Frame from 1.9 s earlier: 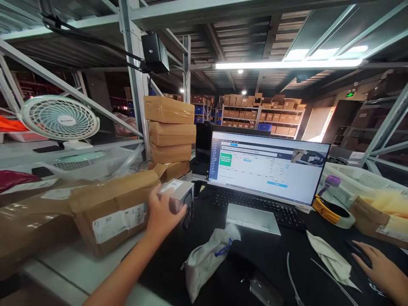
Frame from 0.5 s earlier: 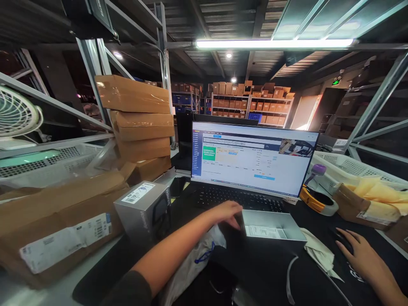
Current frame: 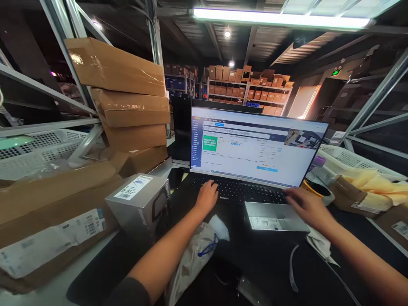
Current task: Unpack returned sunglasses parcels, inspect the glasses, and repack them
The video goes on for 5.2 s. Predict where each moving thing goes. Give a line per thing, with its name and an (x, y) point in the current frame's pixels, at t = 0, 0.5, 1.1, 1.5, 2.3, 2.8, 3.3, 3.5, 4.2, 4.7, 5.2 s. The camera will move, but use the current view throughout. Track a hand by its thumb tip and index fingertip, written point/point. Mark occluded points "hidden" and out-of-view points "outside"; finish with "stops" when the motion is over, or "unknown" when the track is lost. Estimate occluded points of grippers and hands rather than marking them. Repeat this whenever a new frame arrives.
right hand: (287, 201)/(283, 195) (229, 191)/(228, 187) (228, 193)/(227, 189) (242, 191)/(244, 188) (235, 189)/(230, 185) (231, 191)/(227, 188) (228, 191)/(227, 188) (227, 196)/(223, 187) (234, 190)/(227, 187) (234, 189)/(226, 184) (230, 198)/(227, 193)

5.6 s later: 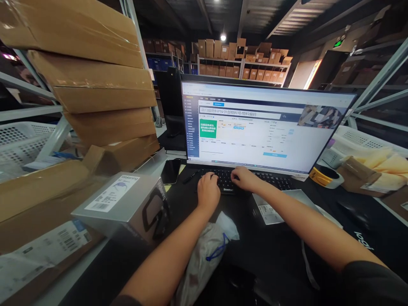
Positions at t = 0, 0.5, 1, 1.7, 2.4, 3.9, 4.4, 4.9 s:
left hand: (212, 183)/(218, 179) (201, 181)/(209, 182) (206, 182)/(213, 181) (206, 181)/(213, 179) (221, 185)/(218, 176) (209, 183)/(215, 177) (216, 185)/(222, 182) (219, 185)/(221, 183)

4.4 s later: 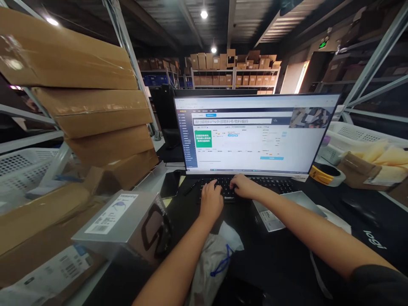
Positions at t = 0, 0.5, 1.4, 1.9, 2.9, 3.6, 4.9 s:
left hand: (217, 194)/(222, 191) (220, 194)/(222, 192) (220, 195)/(223, 193) (219, 195)/(222, 192) (204, 193)/(213, 192) (201, 192)/(209, 194) (213, 194)/(220, 191)

